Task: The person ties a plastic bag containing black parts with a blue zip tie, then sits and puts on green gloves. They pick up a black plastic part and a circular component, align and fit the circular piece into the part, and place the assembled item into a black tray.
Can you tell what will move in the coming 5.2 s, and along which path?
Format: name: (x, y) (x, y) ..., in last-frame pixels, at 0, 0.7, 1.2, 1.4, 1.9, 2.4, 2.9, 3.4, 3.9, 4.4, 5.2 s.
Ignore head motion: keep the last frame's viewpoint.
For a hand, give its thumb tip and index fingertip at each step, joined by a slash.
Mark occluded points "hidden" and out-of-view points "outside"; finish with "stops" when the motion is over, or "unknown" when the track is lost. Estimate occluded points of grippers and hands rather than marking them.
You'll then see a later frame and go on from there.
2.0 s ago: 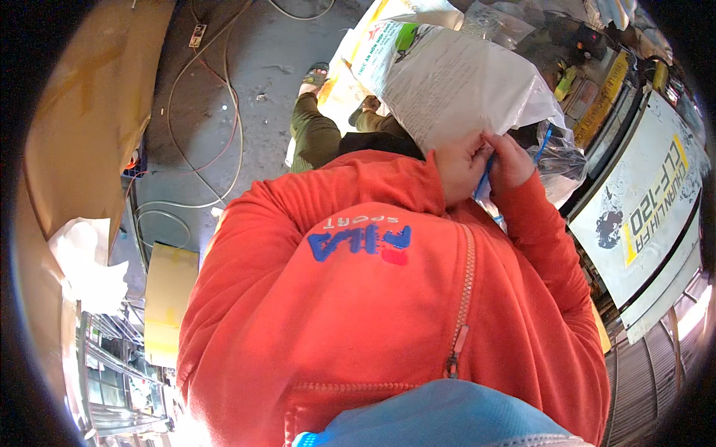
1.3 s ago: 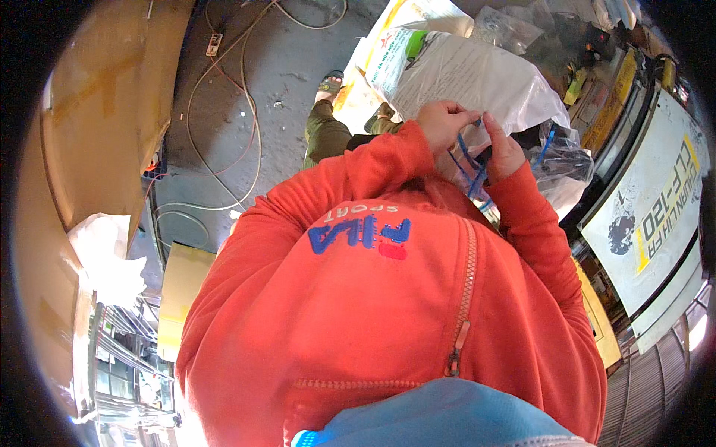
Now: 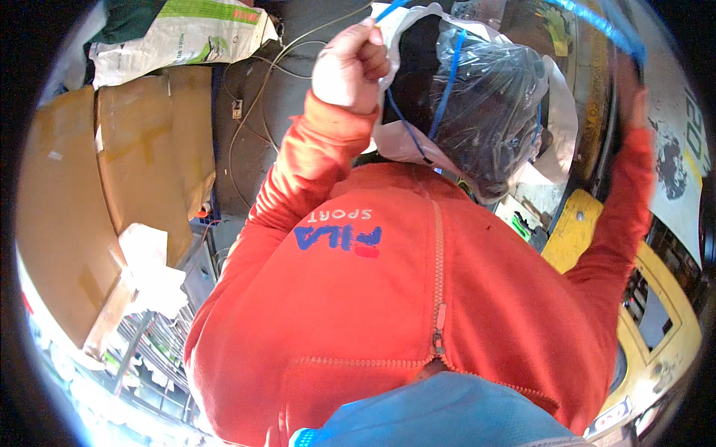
white sack filled with plastic-wrapped black parts: (475, 106) (514, 112) (507, 112) (499, 108) (509, 124) (509, 124) (509, 124) (516, 123) (506, 114) (509, 122) (490, 110)
blue plastic tie strap: (559, 6) (547, 33) (565, 127) (554, 137) (536, 144) (564, 126) (572, 101) (569, 82) (576, 68) (578, 94) (588, 174)
small green and black snips: (521, 226) (521, 226) (521, 226) (521, 226) (521, 226) (508, 212) (547, 147) (543, 129) (523, 118) (526, 222) (526, 222)
left hand: (365, 23)/(373, 45) (474, 34)/(475, 56) (546, 119)/(529, 117) (533, 121)/(518, 115) (529, 114)/(514, 110) (557, 109)/(547, 114) (563, 127)/(536, 127) (550, 131)/(547, 127) (552, 129)/(544, 124) (558, 123)/(549, 122) (566, 161)/(555, 155)
right hand: (619, 77)/(605, 79) (536, 110)/(521, 102) (530, 107)/(517, 90) (518, 110)/(527, 90) (512, 151)/(512, 139) (494, 210)/(495, 213) (544, 154)/(542, 147) (552, 138)/(548, 129) (541, 133)/(536, 122) (527, 189)/(535, 182) (585, 216)/(601, 221)

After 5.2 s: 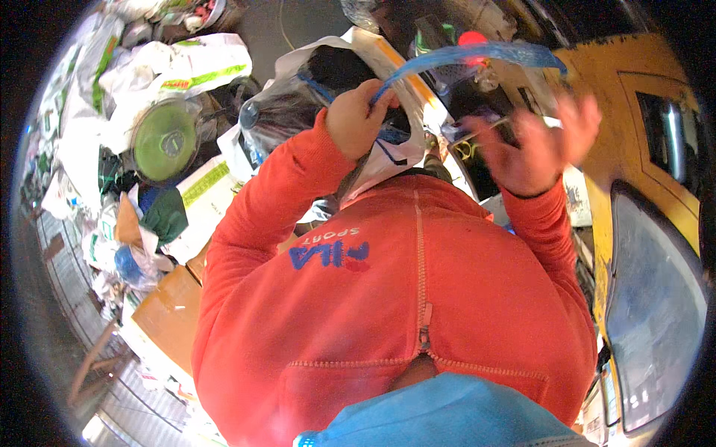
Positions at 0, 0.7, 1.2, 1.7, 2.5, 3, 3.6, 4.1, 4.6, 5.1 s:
white sack filled with plastic-wrapped black parts: (330, 117) (330, 117) (330, 117) (354, 124) (324, 121) (304, 125) (315, 118) (318, 121) (319, 122) (308, 121)
blue plastic tie strap: (459, 54) (254, 69) (298, 67) (343, 57) (335, 94) (354, 67) (374, 61) (369, 66) (372, 71) (367, 76)
left hand: (391, 96)/(389, 99) (229, 174)/(245, 174) (265, 137)/(283, 140) (290, 125)/(306, 130) (314, 128)/(324, 132) (315, 122)/(323, 128) stops
right hand: (495, 114)/(518, 93) outside (370, 60)/(351, 67) (404, 64)/(387, 64) (406, 67)/(390, 64) (431, 36)/(413, 34) (409, 65)/(390, 68) (400, 73)/(391, 71) (403, 80)/(396, 78) (411, 72)/(398, 70)

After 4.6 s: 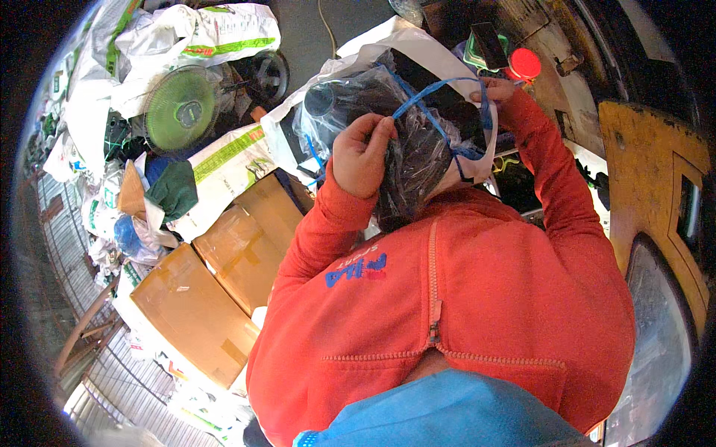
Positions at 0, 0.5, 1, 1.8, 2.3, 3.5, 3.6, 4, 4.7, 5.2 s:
white sack filled with plastic-wrapped black parts: (386, 123) (378, 122) (376, 124) (395, 126) (395, 126) (395, 126) (395, 126) (384, 136) (407, 120) (408, 132)
blue plastic tie strap: (451, 80) (447, 85) (452, 88) (459, 90) (447, 88) (467, 107) (463, 93) (523, 79) (493, 55) (493, 67)
left hand: (387, 122)/(391, 137) (391, 123)/(396, 134) (398, 125)/(401, 134) (392, 123)/(393, 136) (395, 119)/(399, 131) (452, 100)/(436, 98) (447, 93)/(433, 91) (442, 64)/(465, 35) (494, 29)/(502, 26) (482, 39)/(489, 36)
right hand: (473, 94)/(463, 88) (485, 89)/(468, 82) (484, 94)/(476, 86) (486, 91)/(481, 84) (488, 74)/(459, 82) (491, 82)/(479, 67) (479, 102)/(464, 89) (578, 159)/(573, 141) (491, 81)/(494, 69) (496, 64)/(505, 36)

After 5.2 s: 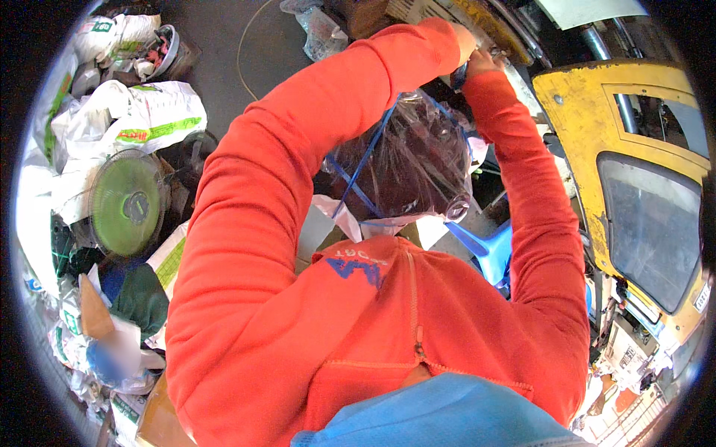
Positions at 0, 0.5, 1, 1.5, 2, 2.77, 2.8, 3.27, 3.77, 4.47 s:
white sack filled with plastic-wrapped black parts: (397, 156) (402, 160) (395, 168) (397, 158) (407, 153) (416, 158) (413, 157) (416, 144) (365, 151) (363, 131)
blue plastic tie strap: (460, 76) (462, 80) (460, 77) (445, 91) (464, 72) (505, 109) (504, 110) (472, 39) (384, 85) (382, 69)
left hand: (456, 53)/(457, 51) (456, 57)/(454, 55) (452, 68)/(451, 65) (440, 70)/(443, 64) (445, 84)/(443, 75) (490, 96)/(472, 98) (488, 98)/(471, 99) (469, 52)/(443, 76) (375, 109)/(370, 144) (384, 106)/(382, 125)
right hand: (457, 74)/(458, 49) (467, 74)/(463, 58) (443, 70)/(456, 56) (458, 85)/(440, 88) (469, 56)/(463, 60) (521, 26)/(531, 52) (521, 28)/(531, 54) (473, 75)/(496, 49) (402, 123)/(431, 75) (433, 105)/(456, 51)

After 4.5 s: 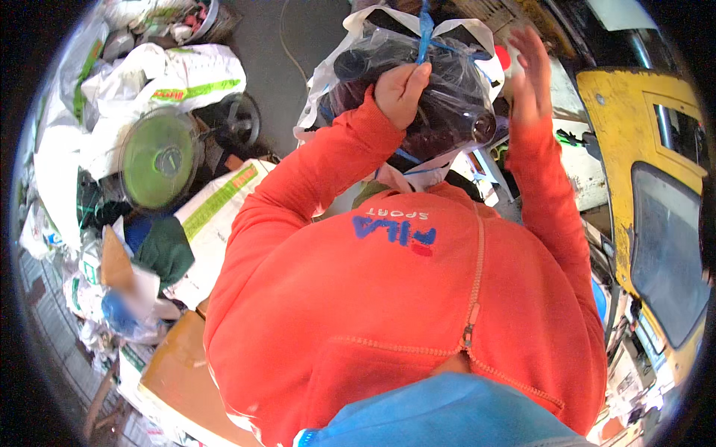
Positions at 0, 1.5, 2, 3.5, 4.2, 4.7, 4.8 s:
white sack filled with plastic-wrapped black parts: (403, 95) (388, 110) (389, 106) (402, 85) (410, 86) (397, 96) (395, 93)
blue plastic tie strap: (425, 36) (414, 66) (437, 95) (451, 24) outside (424, 2) outside
left hand: (425, 71)/(422, 90) (408, 93)/(399, 113) (434, 112)/(417, 110) (431, 53)/(420, 74) (437, 10)/(414, 3) (412, 9)/(402, 8) (411, 8)/(402, 6)
right hand: (473, 74)/(498, 27) (439, 98)/(451, 97) (451, 97)/(459, 68) (456, 9)/(450, 2) (456, 12)/(456, 10) (419, 26)/(418, 18) (418, 21)/(416, 15)

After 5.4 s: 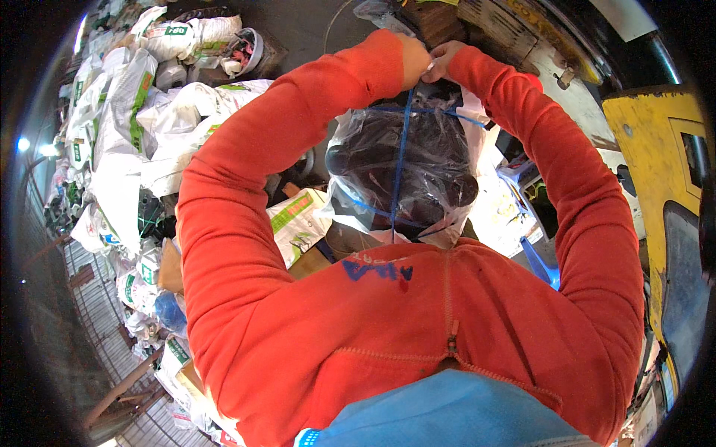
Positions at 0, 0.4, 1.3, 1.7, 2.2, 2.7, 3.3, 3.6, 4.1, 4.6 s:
white sack filled with plastic-wrapped black parts: (405, 162) (406, 160) (384, 162) (388, 171) (384, 184) (384, 196) (388, 216) (386, 220) (388, 177) (379, 155)
blue plastic tie strap: (411, 95) (445, 32) (384, 141) (400, 128) (436, 148) (416, 187) (419, 174) (390, 165) (375, 154) (386, 126)
left hand: (414, 73)/(407, 69) (443, 63)/(409, 81) (398, 189)/(391, 199) (409, 166)/(401, 177) (420, 178)/(410, 174) (327, 247)/(324, 242) (360, 274)/(359, 273) (364, 226)/(370, 214) (376, 181)/(387, 190) (375, 204)/(372, 199)
right hand: (422, 80)/(427, 66) (419, 78)/(419, 65) (420, 110)/(405, 102) (492, 188)/(496, 166) (402, 185)/(416, 175) (406, 213)/(409, 212) (413, 193)/(410, 202) (397, 182)/(403, 182) (416, 249)/(408, 235) (398, 141)/(389, 135)

